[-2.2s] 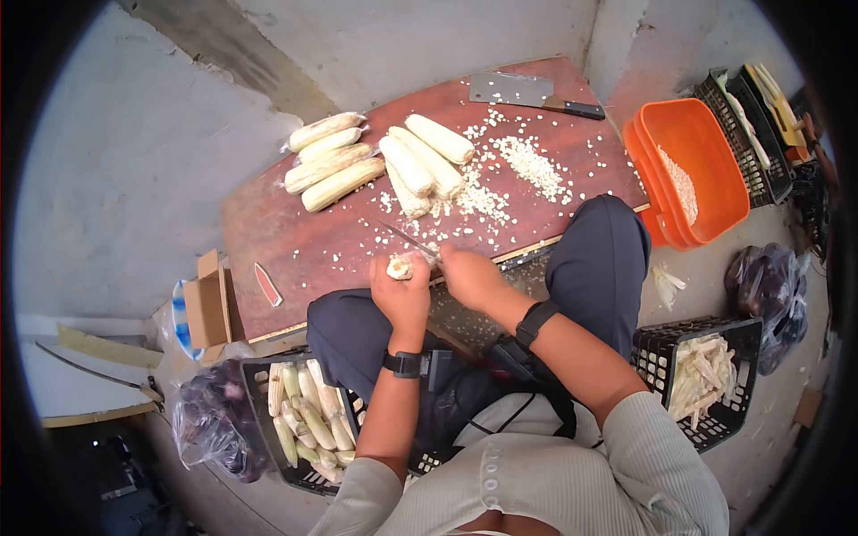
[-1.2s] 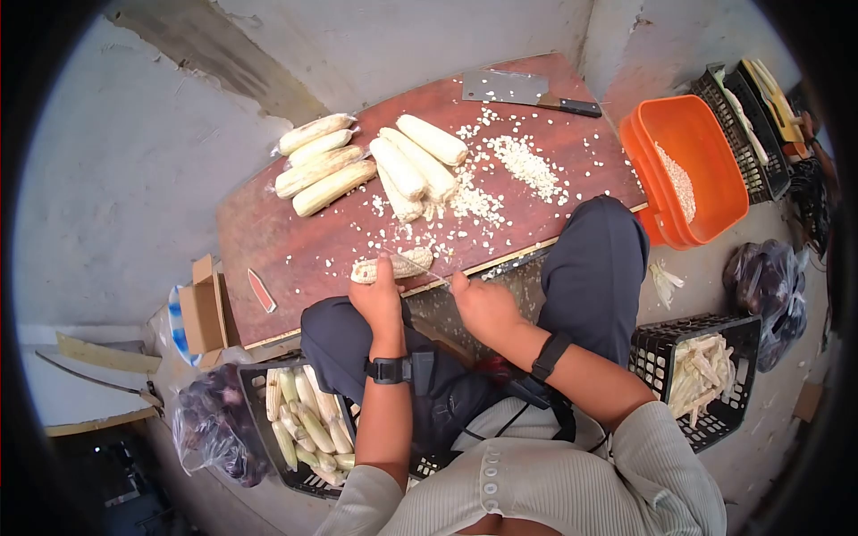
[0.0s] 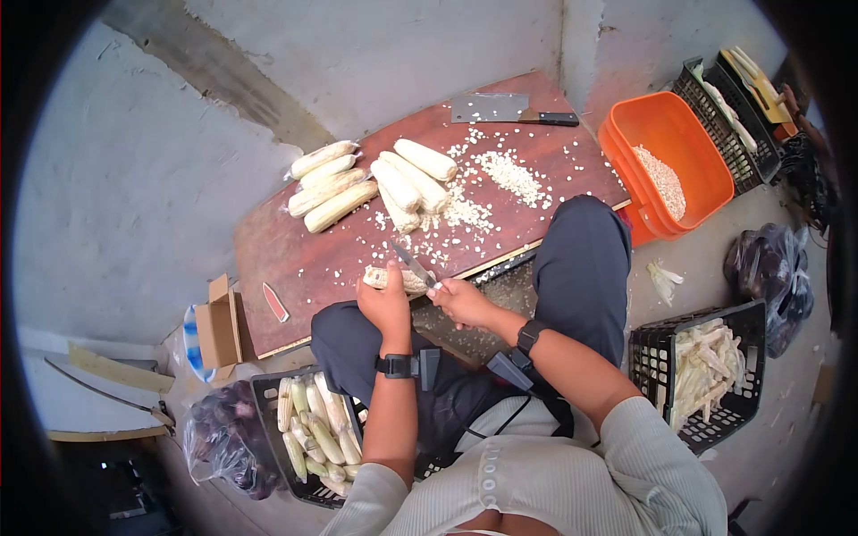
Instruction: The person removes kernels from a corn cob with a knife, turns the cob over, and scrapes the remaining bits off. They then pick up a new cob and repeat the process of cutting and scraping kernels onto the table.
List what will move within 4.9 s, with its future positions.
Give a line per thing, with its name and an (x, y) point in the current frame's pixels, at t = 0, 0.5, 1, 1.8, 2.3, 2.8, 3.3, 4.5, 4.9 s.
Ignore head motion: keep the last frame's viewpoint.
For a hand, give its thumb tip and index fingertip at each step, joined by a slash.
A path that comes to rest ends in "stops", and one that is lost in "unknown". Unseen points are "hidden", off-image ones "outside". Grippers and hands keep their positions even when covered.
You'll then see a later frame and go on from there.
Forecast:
left hand: (392, 264)/(388, 275) (392, 259)/(386, 272) (399, 264)/(393, 274) (385, 264)/(389, 274) (382, 261)/(387, 271) (384, 257)/(386, 265) (386, 263)/(387, 270) (373, 262)/(378, 269) (377, 262)/(381, 266)
right hand: (428, 290)/(438, 303) (449, 296)/(458, 293) (442, 285)/(446, 281) (450, 286)/(455, 279) (458, 299)/(459, 292) (441, 282)/(443, 280) (429, 275)/(436, 271) (441, 277)/(442, 274) (435, 270)/(441, 263)

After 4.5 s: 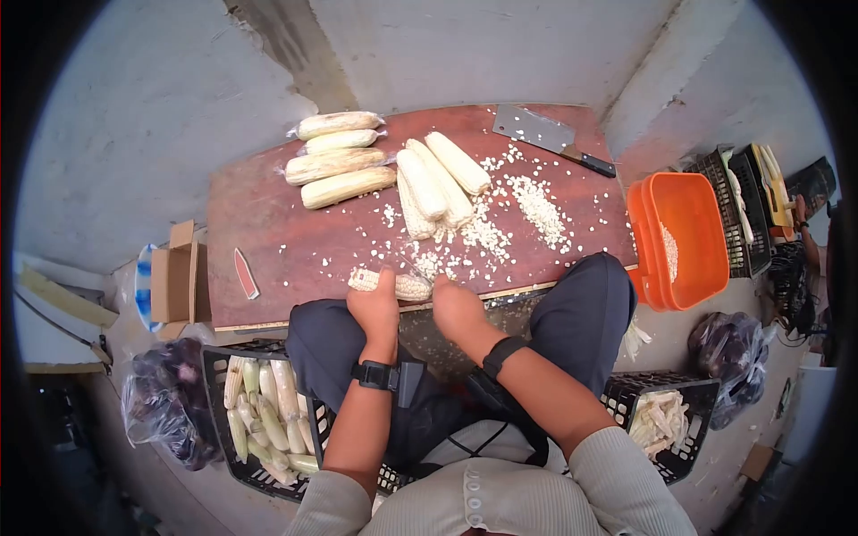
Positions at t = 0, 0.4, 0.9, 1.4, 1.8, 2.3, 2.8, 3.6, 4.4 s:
white corn cob: (391, 284) (393, 284) (362, 289) (361, 292) (382, 289) (398, 287) (412, 284) (417, 288) (421, 281)
small pointed knife: (422, 275) (425, 264) (416, 291) (478, 256) (462, 283) (504, 261) (442, 288) (435, 287) (450, 292)
left hand: (380, 268)/(383, 276) (384, 269)/(386, 273) (353, 283)/(354, 284) (350, 282)/(354, 287) (369, 271)/(373, 278) (381, 272)/(385, 277) (410, 271)/(401, 268) (434, 296)/(405, 278) (430, 291)/(411, 274)
right hand: (445, 298)/(446, 294) (440, 288)/(447, 282) (432, 314)/(445, 311) (499, 283)/(511, 285) (480, 309)/(491, 309) (517, 295)/(522, 298) (467, 324)/(473, 315) (459, 323)/(466, 312) (468, 328)/(483, 327)

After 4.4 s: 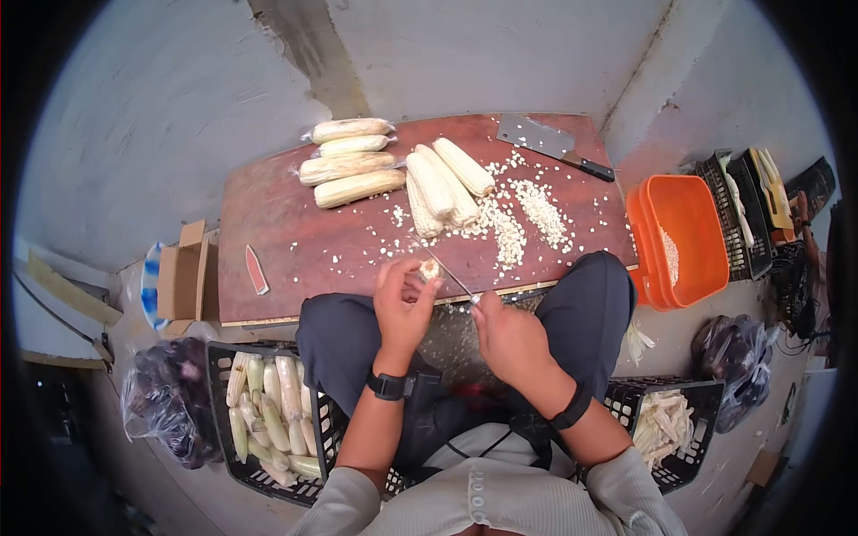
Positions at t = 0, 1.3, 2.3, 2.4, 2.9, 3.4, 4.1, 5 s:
small pointed knife: (457, 280) (431, 247) (428, 275) (426, 273) (421, 249) (430, 286) (415, 279) (430, 267)
left hand: (438, 280)/(420, 264) (426, 275)/(410, 260) (422, 275)/(406, 266) (427, 277)/(411, 267) (426, 277)/(410, 264) (405, 274)/(398, 271) (406, 263)/(397, 276) (407, 262)/(400, 278)
right hand: (474, 314)/(488, 315) (451, 282)/(459, 286) (452, 323)/(466, 310) (450, 317)/(463, 304) (440, 283)/(446, 282) (449, 323)/(463, 324) (447, 315)/(453, 312) (451, 297)/(462, 300)

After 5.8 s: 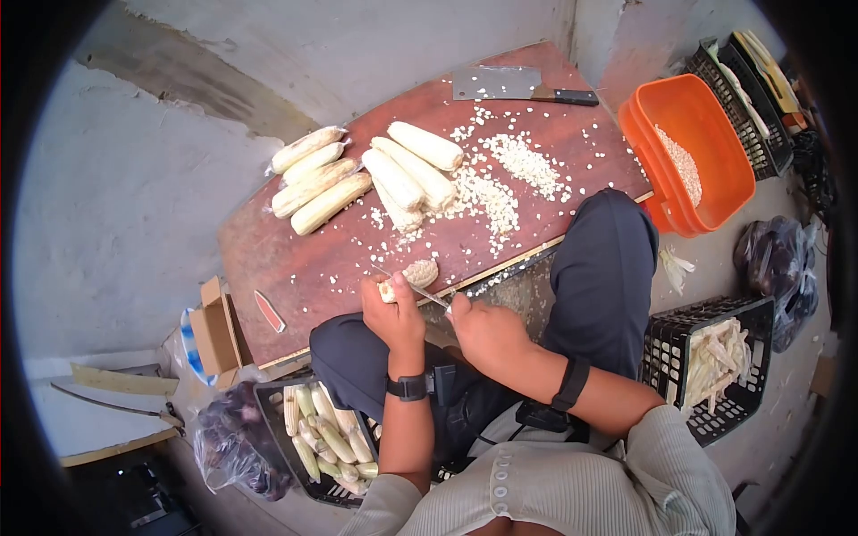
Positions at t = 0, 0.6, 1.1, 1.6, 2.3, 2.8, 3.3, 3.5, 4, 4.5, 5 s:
small pointed knife: (421, 289) (401, 264) (409, 250) (429, 296) (415, 281) (406, 268) (426, 273) (427, 294) (428, 283) (416, 279) (411, 272)
left hand: (397, 274)/(389, 282) (419, 269)/(405, 275) (385, 281)/(384, 295) (398, 283)/(388, 291) (400, 275)/(392, 285) (406, 274)/(396, 286) (388, 276)/(382, 285) (391, 276)/(384, 288) (407, 276)/(399, 286) (397, 271)/(393, 281) (405, 279)/(400, 291)
right hand: (448, 325)/(466, 315) (440, 293)/(445, 284) (426, 284)/(435, 282) (451, 321)/(466, 315) (448, 310)/(456, 303) (441, 293)/(446, 288) (456, 298)/(463, 292) (459, 320)/(464, 316) (463, 312)/(467, 305) (450, 303)/(452, 294) (439, 293)/(440, 286)

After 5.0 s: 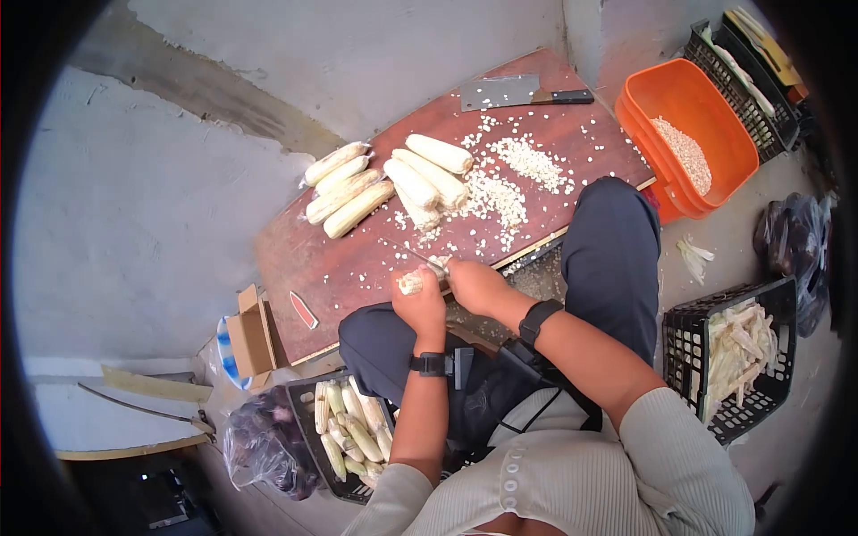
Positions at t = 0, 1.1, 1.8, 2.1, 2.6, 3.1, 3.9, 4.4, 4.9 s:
small pointed knife: (429, 263) (443, 277) (429, 268) (424, 265) (430, 259) (450, 267) (436, 267) (425, 263) (430, 253)
left hand: (422, 266)/(418, 278) (408, 264)/(407, 277) (395, 257)/(404, 268) (397, 261)/(405, 271) (422, 269)/(418, 278) (407, 271)/(412, 282) (407, 259)/(411, 268) (405, 257)/(411, 268) (417, 263)/(420, 272)
right hand: (454, 281)/(456, 276) (480, 302)/(483, 298) (459, 281)/(463, 275) (453, 280)/(457, 274) (458, 281)/(458, 274) (466, 295)/(471, 282) (466, 281)/(471, 278) (453, 271)/(457, 269) (452, 277)/(458, 270)

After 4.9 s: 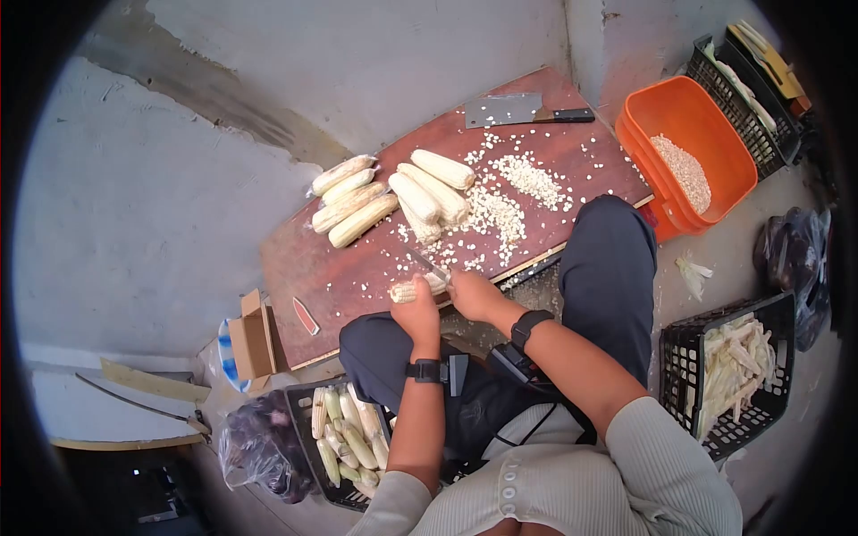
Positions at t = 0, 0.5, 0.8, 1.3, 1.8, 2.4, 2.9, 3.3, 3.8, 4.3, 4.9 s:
white corn cob: (420, 285) (418, 288) (421, 288) (417, 284) (416, 280) (413, 288) (414, 286) (413, 280) (411, 278) (411, 283) (368, 301)
small pointed knife: (430, 265) (440, 287) (447, 286) (443, 279) (434, 271) (440, 255) (449, 284) (448, 276) (440, 273) (444, 262) (433, 268)
left hand: (417, 275)/(419, 284) (406, 278)/(415, 289) (415, 277)/(416, 284) (414, 272)/(414, 278) (418, 268)/(417, 276) (408, 278)/(417, 288) (406, 276)/(415, 286) (415, 269)/(419, 277) (411, 269)/(420, 277) (409, 273)/(417, 279) (353, 296)/(367, 290)
right hand: (451, 289)/(457, 283) (464, 304)/(475, 299) (470, 305)/(478, 299) (474, 298)/(474, 287) (457, 283)/(462, 280) (452, 284)/(461, 286) (482, 306)/(482, 300) (480, 297)/(482, 291) (465, 285)/(467, 283) (462, 277)/(463, 271) (451, 286)/(460, 281)

